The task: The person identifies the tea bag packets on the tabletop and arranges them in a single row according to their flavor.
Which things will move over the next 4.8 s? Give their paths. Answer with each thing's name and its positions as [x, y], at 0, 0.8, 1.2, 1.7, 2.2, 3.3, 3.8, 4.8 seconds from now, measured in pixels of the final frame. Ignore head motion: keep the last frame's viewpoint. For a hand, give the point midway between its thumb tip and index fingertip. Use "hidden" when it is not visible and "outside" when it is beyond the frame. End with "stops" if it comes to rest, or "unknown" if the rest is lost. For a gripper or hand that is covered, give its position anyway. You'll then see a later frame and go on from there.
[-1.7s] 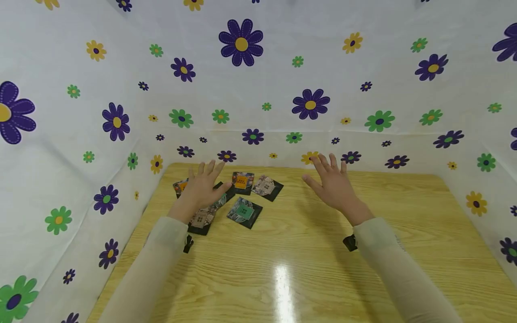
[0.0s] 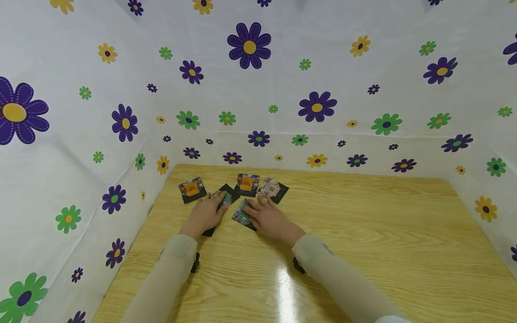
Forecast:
green tea bag packet: [248, 214] [251, 215] [256, 216] [272, 220] [290, 224] [327, 225] [333, 224] [333, 225]
green tea bag packet: [224, 198] [224, 198] [224, 198] [224, 198] [224, 198] [224, 198] [224, 197] [237, 204]
right hand: [248, 212] [250, 213] [254, 215] [270, 219] [289, 222] [325, 223] [330, 223] [330, 224]

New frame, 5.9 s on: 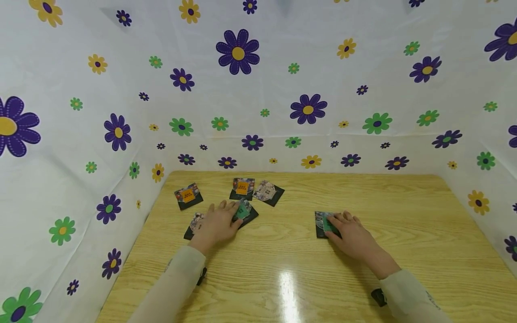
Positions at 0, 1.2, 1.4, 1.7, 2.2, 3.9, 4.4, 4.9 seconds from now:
green tea bag packet: [242, 214] [268, 221] [272, 223] [279, 224] [291, 224] [303, 225] stops
left hand: [243, 209] [269, 218] [272, 219] [279, 220] [290, 220] [303, 221] unknown

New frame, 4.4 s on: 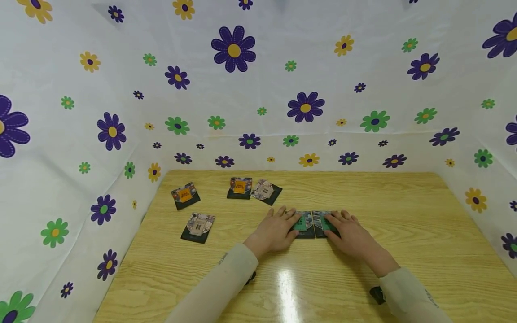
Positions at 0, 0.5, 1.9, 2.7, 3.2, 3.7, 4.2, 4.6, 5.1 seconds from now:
beige tea bag packet: [198, 228] [198, 228] [197, 228] [198, 228] [199, 227] [205, 226] [212, 225] [219, 225] [227, 225]

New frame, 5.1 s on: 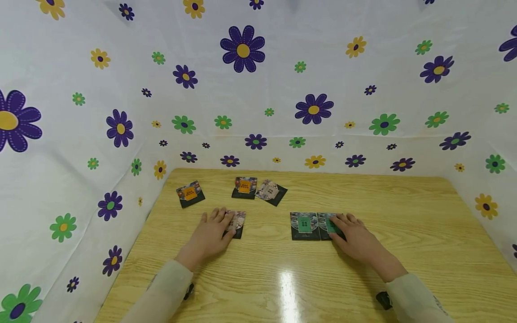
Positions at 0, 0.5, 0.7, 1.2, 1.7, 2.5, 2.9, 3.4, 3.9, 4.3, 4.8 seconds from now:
beige tea bag packet: [231, 224] [241, 224] [246, 225] [256, 226] [261, 226] [270, 227] [272, 226] stops
left hand: [237, 219] [247, 220] [252, 220] [261, 221] [264, 220] [271, 220] unknown

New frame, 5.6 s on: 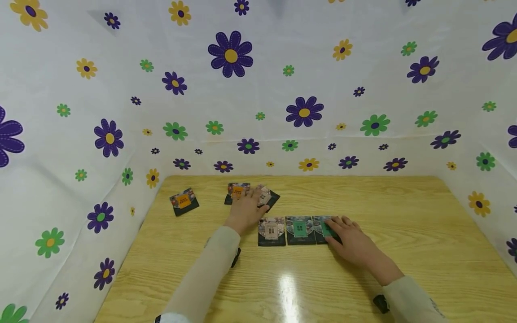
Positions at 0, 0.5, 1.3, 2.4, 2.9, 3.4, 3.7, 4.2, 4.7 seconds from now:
beige tea bag packet: [264, 197] [258, 204] [252, 207] [238, 215] [234, 221] [235, 227] [237, 230] [239, 233] [241, 235]
orange tea bag packet: [238, 194] [230, 195] [226, 196] [221, 196] stops
left hand: [265, 195] [256, 201] [254, 203] [240, 212] [238, 219] [238, 224] [240, 227] [242, 229] [245, 231]

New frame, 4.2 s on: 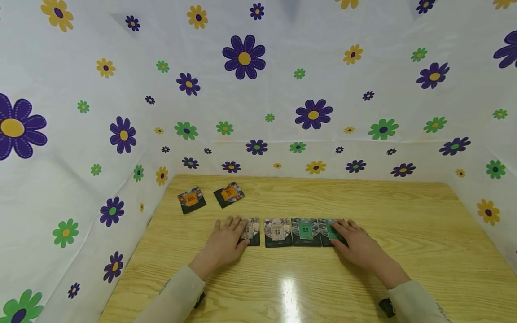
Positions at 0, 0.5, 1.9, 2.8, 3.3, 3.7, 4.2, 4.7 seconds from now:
left hand: [250, 228] [252, 230] [253, 230] [242, 195] [238, 191] [235, 192] [230, 195] [231, 196]

